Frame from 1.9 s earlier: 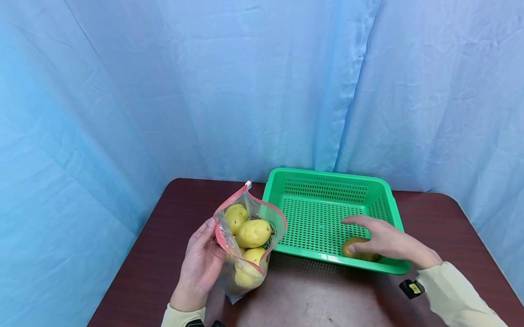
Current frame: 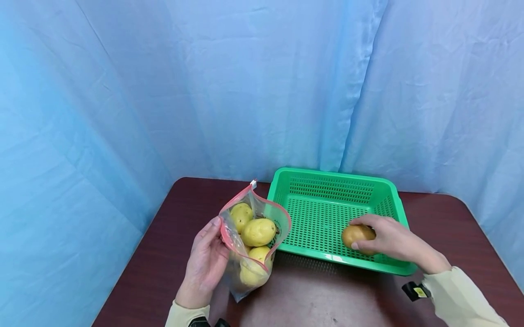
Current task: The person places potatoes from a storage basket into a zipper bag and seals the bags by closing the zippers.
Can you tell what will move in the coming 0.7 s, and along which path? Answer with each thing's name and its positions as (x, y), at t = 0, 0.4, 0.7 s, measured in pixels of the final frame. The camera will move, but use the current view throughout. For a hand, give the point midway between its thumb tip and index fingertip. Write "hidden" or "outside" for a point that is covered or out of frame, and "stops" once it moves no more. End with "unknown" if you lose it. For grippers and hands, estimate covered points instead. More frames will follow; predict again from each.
brown potato: (359, 238) (357, 234) (351, 228)
right hand: (352, 234) (351, 227) (347, 220)

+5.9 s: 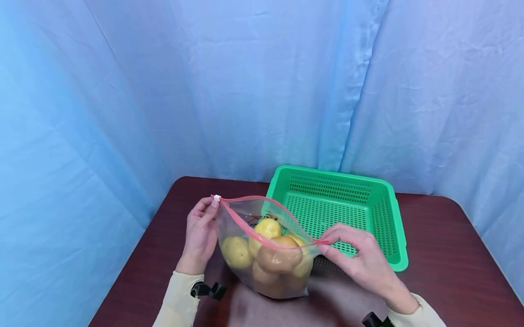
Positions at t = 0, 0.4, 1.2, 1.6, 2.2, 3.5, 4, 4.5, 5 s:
clear zipper bag with red seal: (268, 248) (276, 252) (285, 265) (284, 267) (284, 268) (282, 269) stops
yellow potato: (265, 235) (271, 240) (279, 256) (278, 256) (279, 257) (278, 261) stops
brown potato: (279, 255) (295, 247) (308, 267) (309, 268) (308, 271) (306, 273) stops
left hand: (223, 200) (221, 210) (235, 221) (235, 221) (236, 221) (242, 220) (243, 221) (239, 222) (235, 223)
right hand: (323, 248) (341, 226) (350, 238) (346, 229) (284, 221) (243, 224) (250, 225) (261, 231) (266, 233)

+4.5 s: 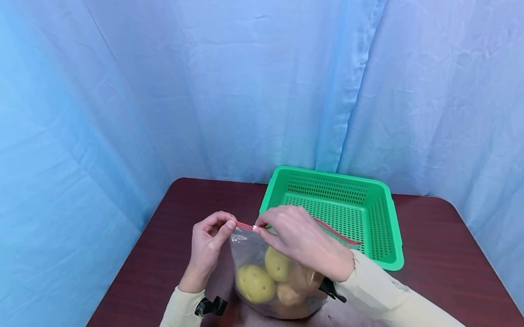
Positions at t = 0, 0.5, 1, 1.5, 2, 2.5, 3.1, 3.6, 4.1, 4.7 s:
right hand: (262, 230) (268, 232) (268, 235) (269, 232) (275, 234) (281, 236) (290, 238) (296, 240) (300, 241) (303, 241)

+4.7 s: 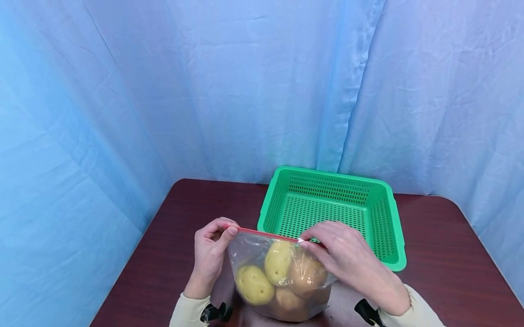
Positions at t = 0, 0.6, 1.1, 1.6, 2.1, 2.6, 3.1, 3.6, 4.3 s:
right hand: (303, 242) (307, 244) (312, 245) (316, 247) (319, 248) (324, 248) (327, 249) (329, 249) (332, 251)

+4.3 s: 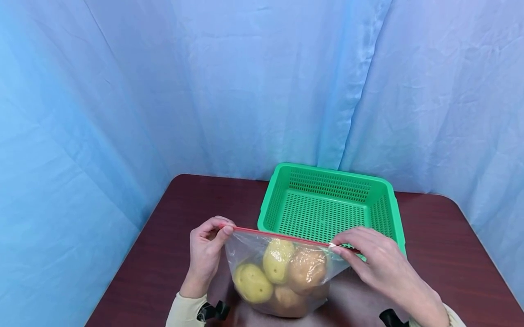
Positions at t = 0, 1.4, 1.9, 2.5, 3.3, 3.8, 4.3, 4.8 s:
clear zipper bag with red seal: (282, 272) (285, 272) (285, 273) (286, 273) (286, 273) (284, 273) (282, 273) (272, 271)
yellow potato: (278, 261) (279, 261) (279, 262) (279, 261) (279, 262) (277, 259) (276, 257) (262, 257)
brown potato: (307, 269) (309, 268) (309, 269) (309, 269) (310, 269) (305, 268) (300, 268) (284, 263)
left hand: (238, 226) (239, 227) (239, 227) (238, 226) (238, 226) (239, 225) (254, 241) (250, 244)
right hand: (335, 250) (349, 251) (352, 254) (358, 255) (360, 255) (336, 246) (326, 248) (310, 241)

